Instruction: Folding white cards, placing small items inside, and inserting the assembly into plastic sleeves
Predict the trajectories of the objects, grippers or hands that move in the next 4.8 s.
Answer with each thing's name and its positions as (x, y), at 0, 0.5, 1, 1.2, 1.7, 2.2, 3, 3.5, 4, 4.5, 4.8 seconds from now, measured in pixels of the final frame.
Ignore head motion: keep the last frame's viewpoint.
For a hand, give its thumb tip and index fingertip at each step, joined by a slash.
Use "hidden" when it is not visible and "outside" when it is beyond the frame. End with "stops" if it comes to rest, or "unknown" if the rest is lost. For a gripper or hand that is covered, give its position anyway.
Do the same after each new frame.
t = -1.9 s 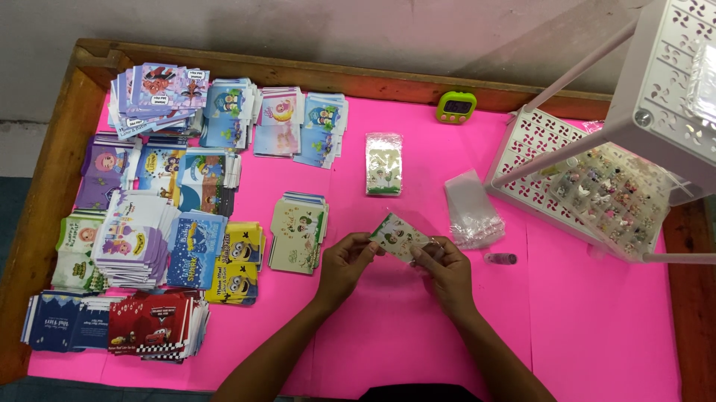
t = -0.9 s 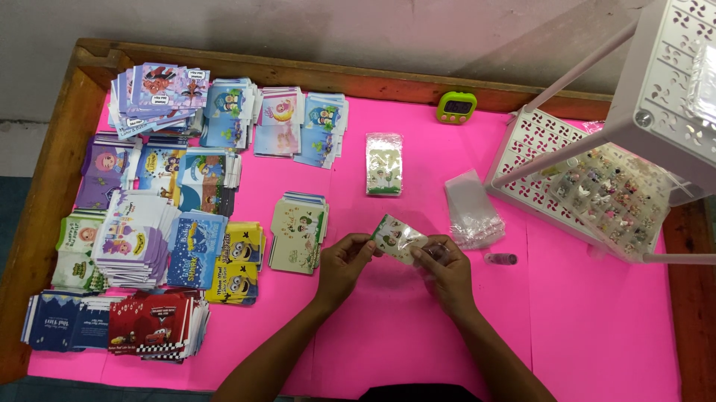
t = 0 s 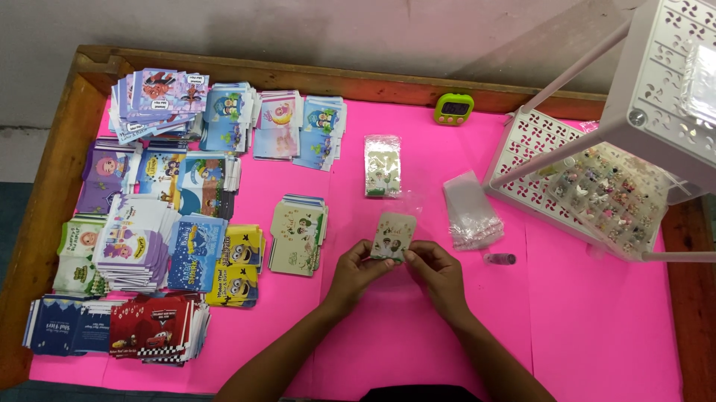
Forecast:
green illustrated envelope in clear plastic sleeve: (394, 237) (396, 238) (399, 236) (399, 234) (394, 237) (401, 223) (376, 171) stops
left hand: (393, 260)/(385, 253) (380, 249)/(380, 244) (379, 250)/(379, 239) (378, 249)/(373, 236) (377, 248)/(376, 241) (376, 243)/(371, 231) (377, 251)/(374, 242) (378, 246)/(376, 234) (377, 201)/(361, 173) stops
right hand: (407, 257)/(407, 249) (411, 254)/(413, 249) (413, 250)/(415, 247) (414, 249)/(414, 245) (398, 256)/(403, 243) (413, 247)/(416, 235) (390, 191)/(396, 182) (398, 195)/(403, 190) (393, 199)/(406, 182) (394, 196)/(402, 185) (393, 197)/(394, 187)

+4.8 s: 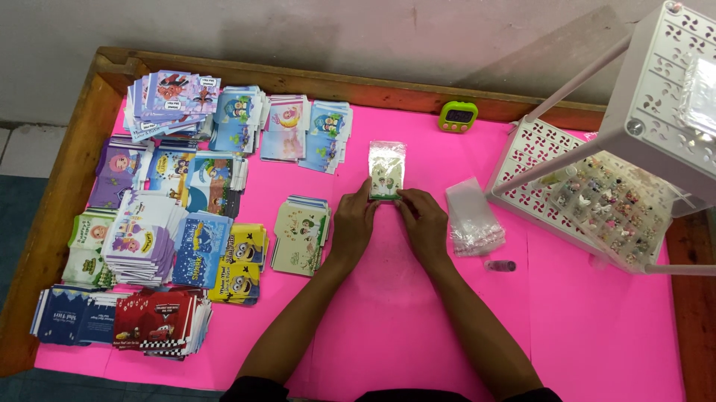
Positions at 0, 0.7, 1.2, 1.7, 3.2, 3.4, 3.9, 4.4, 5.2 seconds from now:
left hand: (377, 201)/(370, 179) (376, 199)/(370, 180) (378, 201)/(370, 182) (376, 199)/(371, 182) (374, 200)/(368, 179) (374, 201)/(368, 179) (376, 199)/(368, 180) (376, 203)/(368, 182) (327, 238)/(319, 231)
right hand: (397, 201)/(398, 191) (395, 203)/(403, 186) (395, 203)/(406, 184) (393, 203)/(405, 182) (397, 202)/(403, 185) (398, 202)/(403, 186) (397, 202)/(403, 187) (400, 206)/(408, 189) (396, 276)/(393, 259)

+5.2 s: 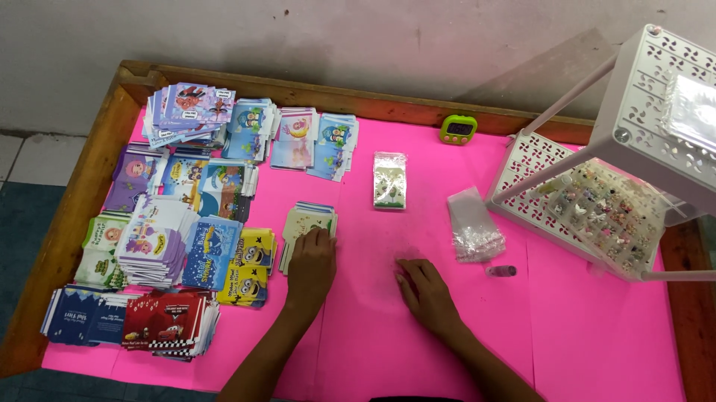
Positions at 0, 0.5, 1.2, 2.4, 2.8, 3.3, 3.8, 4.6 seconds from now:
unfolded green envelope card with white back: (303, 237) (305, 237) (398, 266) (392, 257) stops
small purple glue applicator: (501, 271) (501, 271) (501, 271) (438, 275) (429, 292) (435, 279) (421, 258) (423, 299)
left hand: (334, 241)/(326, 234) (330, 237)/(322, 240) (410, 249)/(409, 239) (403, 272)/(411, 261) (399, 269)/(403, 256) (400, 269)/(403, 258) (399, 267)/(404, 261) (400, 270)/(403, 263)
right hand: (401, 277)/(398, 261) (401, 276)/(399, 260) (486, 275)/(523, 271) (427, 267)/(428, 254) (418, 284)/(421, 274) (421, 271)/(425, 265) (407, 252)/(412, 245) (408, 291)/(412, 285)

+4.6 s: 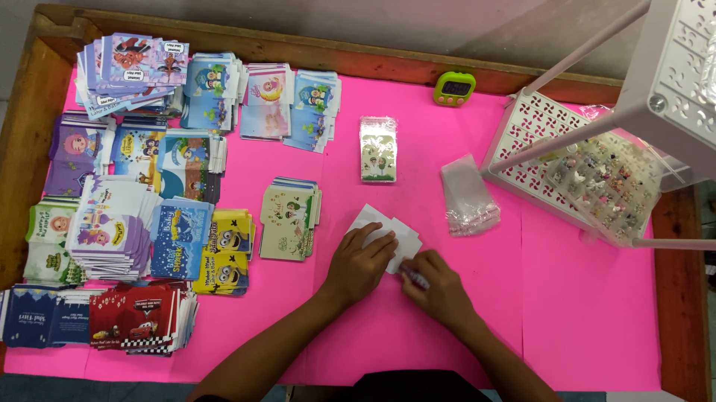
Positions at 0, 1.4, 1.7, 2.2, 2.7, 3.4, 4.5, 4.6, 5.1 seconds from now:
small purple glue applicator: (415, 277) (412, 232) (400, 227) (411, 274) (417, 267) (408, 284) (408, 230) (417, 240) (418, 270)
left hand: (392, 251)/(394, 244) (391, 252)/(390, 243) (391, 251)/(391, 241) (390, 249)/(385, 232) stops
right hand: (401, 273)/(405, 266) (399, 231)/(403, 222) (389, 224)/(393, 216) (401, 271)/(404, 263) (406, 263)/(412, 257) (394, 280)/(395, 273) (394, 228)/(400, 219) (402, 240)/(408, 230) (403, 270)/(408, 262)

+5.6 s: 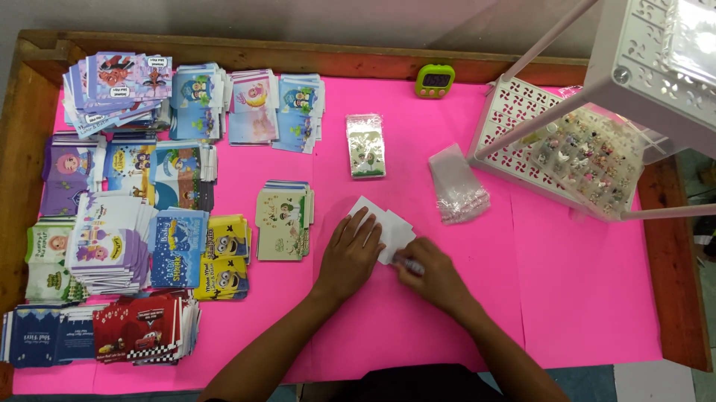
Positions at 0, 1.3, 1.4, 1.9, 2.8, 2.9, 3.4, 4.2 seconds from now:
small purple glue applicator: (409, 265) (417, 255) (406, 272) (405, 268) (401, 223) (393, 217) (409, 265) (418, 239)
right hand: (396, 264)/(400, 256) (406, 253)/(409, 245) (394, 270)/(397, 261) (395, 268)/(398, 264) (388, 221)/(393, 214) (382, 215)/(386, 208) (399, 262)/(400, 253) (401, 239)/(408, 232)

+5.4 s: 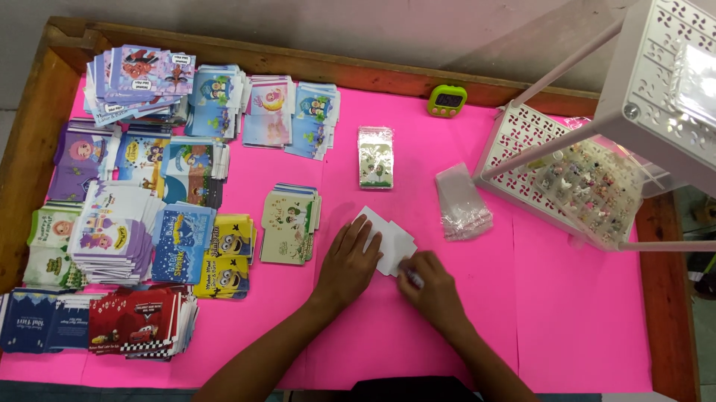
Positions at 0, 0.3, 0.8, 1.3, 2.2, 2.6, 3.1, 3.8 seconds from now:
small purple glue applicator: (413, 276) (424, 258) (420, 249) (411, 241) (417, 271) (411, 277) (406, 234) (419, 252)
right hand: (401, 272)/(403, 267) (411, 254)/(417, 250) (408, 248)/(413, 242) (399, 239)/(405, 233) (402, 268)/(407, 263) (396, 277)/(402, 270) (394, 233)/(398, 226) (409, 252)/(413, 245)

